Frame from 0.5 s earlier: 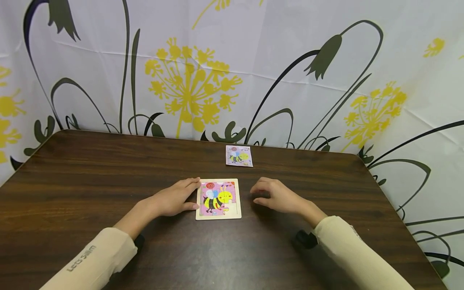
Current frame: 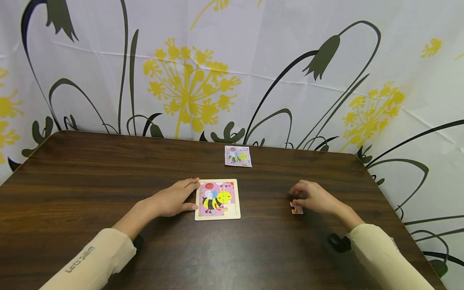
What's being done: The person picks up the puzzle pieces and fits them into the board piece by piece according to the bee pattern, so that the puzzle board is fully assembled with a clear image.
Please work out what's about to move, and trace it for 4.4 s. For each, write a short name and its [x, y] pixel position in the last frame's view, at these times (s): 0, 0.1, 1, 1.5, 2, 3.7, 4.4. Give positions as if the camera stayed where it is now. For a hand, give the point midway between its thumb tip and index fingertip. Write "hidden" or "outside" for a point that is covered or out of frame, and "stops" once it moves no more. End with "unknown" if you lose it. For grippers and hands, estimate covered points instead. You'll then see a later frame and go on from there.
pink and yellow jigsaw piece: [297, 208] [297, 208] [296, 206] [296, 206] [293, 205] [242, 205] [228, 209]
right hand: [281, 198] [285, 200] [288, 208] [289, 208] [286, 207] [237, 204] [224, 209]

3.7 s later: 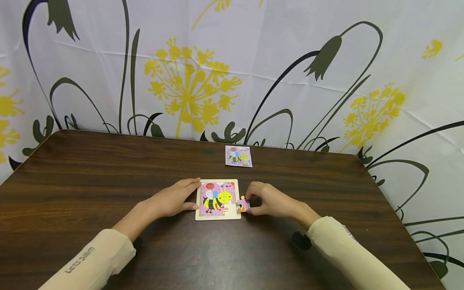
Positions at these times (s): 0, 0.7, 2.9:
pink and yellow jigsaw piece: [243, 205] [229, 209] [229, 209]
right hand: [238, 205] [225, 209] [222, 208]

